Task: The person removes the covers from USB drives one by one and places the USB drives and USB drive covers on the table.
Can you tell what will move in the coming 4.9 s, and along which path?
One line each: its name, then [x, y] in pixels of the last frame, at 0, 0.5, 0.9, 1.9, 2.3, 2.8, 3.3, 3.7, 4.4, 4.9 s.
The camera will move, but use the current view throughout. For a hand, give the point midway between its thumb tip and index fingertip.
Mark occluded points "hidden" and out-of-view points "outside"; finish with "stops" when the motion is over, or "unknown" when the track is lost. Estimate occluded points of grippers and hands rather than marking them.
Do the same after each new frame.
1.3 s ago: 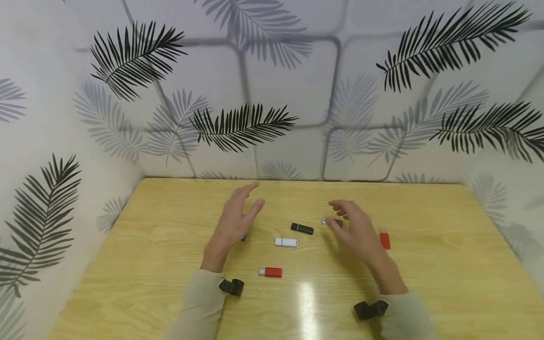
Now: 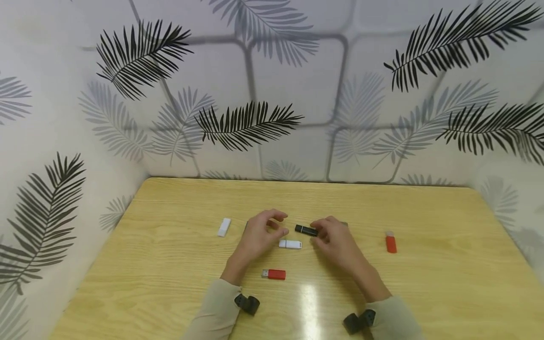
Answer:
black USB drive: [309, 231] [309, 232] [310, 233] [311, 227] [312, 226] [312, 226] [311, 226] [322, 223] [335, 215] [330, 218]
black USB cap: [298, 229] [299, 228] [298, 229] [300, 225] [300, 224] [298, 223] [299, 224] [288, 218] [282, 212] [282, 216]
left hand: [287, 219] [293, 222] [300, 226] [302, 222] [302, 222] [301, 222] [301, 221] [291, 216] [287, 210] [286, 213]
right hand: [310, 228] [309, 230] [310, 230] [310, 225] [311, 225] [311, 225] [311, 224] [323, 223] [335, 217] [330, 217]

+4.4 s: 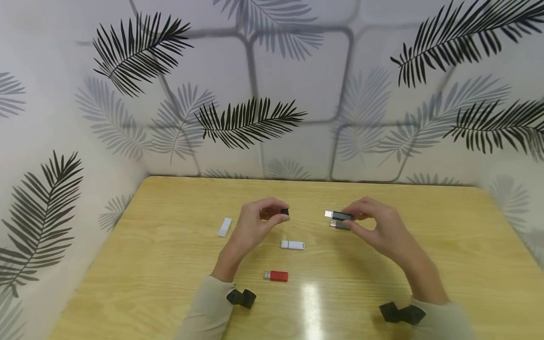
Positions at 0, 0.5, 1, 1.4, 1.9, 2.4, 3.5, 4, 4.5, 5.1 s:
black USB drive: [339, 215] [334, 218] [329, 214] [325, 203] [320, 200] [315, 195] stops
black USB cap: [285, 212] [285, 216] [287, 211] [288, 199] [288, 195] stops
left hand: [290, 210] [288, 213] [290, 207] [290, 196] [290, 193] [292, 191] [290, 192] [287, 193] [286, 201] [285, 208]
right hand: [339, 217] [334, 217] [330, 212] [326, 202] [321, 199] [317, 194] [319, 192] [324, 196] [331, 206] [337, 218]

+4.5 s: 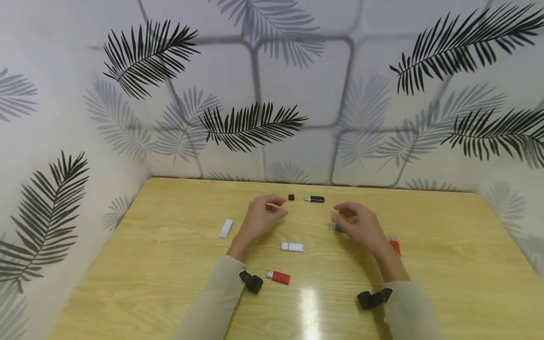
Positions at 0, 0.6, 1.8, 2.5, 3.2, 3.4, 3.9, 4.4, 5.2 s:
gray USB drive: [338, 228] [340, 227] [336, 229] [325, 230] [318, 232] [317, 234] [316, 233] [316, 229] [312, 228]
clear USB cap: [332, 227] [332, 227] [327, 227] [316, 228] [308, 231] [307, 233] [306, 232] [306, 228] [302, 226]
left hand: [287, 203] [286, 211] [295, 217] [305, 223] [310, 227] [309, 229] [309, 228] [308, 226] [304, 224]
right hand: [331, 209] [336, 221] [334, 226] [325, 227] [317, 229] [316, 231] [315, 230] stops

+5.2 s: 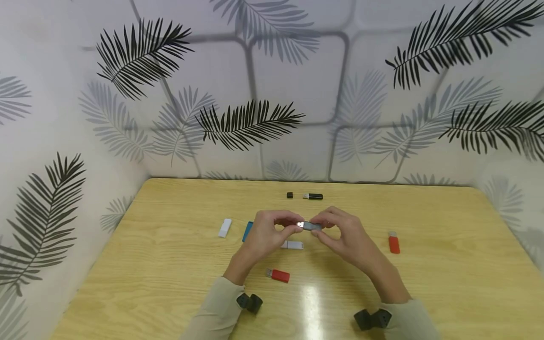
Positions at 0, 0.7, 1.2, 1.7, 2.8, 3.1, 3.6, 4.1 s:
gray USB drive: [310, 226] [328, 216] [323, 223] [318, 218] [313, 207] stops
clear USB cap: [300, 224] [282, 212] [281, 222] [282, 218] [288, 207] stops
left hand: [302, 222] [284, 209] [285, 215] [285, 213] [290, 203] stops
right hand: [309, 225] [328, 216] [323, 219] [317, 215] [314, 205] stops

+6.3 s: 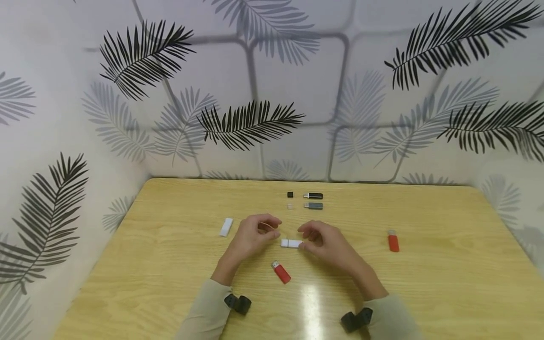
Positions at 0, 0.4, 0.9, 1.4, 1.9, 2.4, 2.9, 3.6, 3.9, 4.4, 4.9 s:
white USB drive: [294, 244] [296, 244] [298, 243] [302, 238] [306, 233] stops
white USB cap: [285, 243] [285, 242] [286, 241] [290, 237] [294, 231] stops
left hand: [282, 224] [285, 232] [290, 236] [293, 233] [297, 229] stops

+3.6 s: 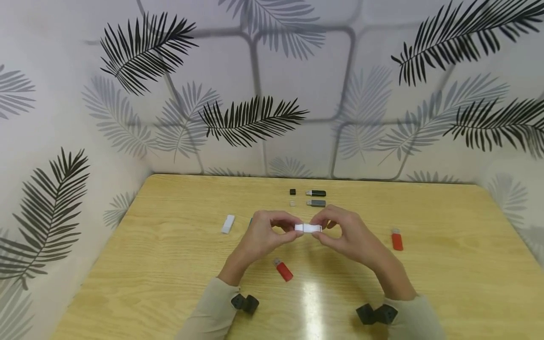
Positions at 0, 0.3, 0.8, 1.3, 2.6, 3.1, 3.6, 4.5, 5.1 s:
white USB drive: [312, 228] [312, 228] [312, 228] [310, 227] [320, 222] [346, 210] [338, 209] [327, 207] [323, 214]
white USB cap: [299, 228] [299, 227] [299, 227] [297, 226] [284, 217] [266, 206] [274, 207] [287, 210] [291, 213]
left hand: [301, 225] [300, 225] [300, 226] [299, 225] [285, 217] [270, 204] [277, 205] [290, 207] [293, 210]
right hand: [311, 226] [311, 226] [311, 227] [311, 226] [324, 221] [345, 212] [339, 210] [328, 204] [324, 211]

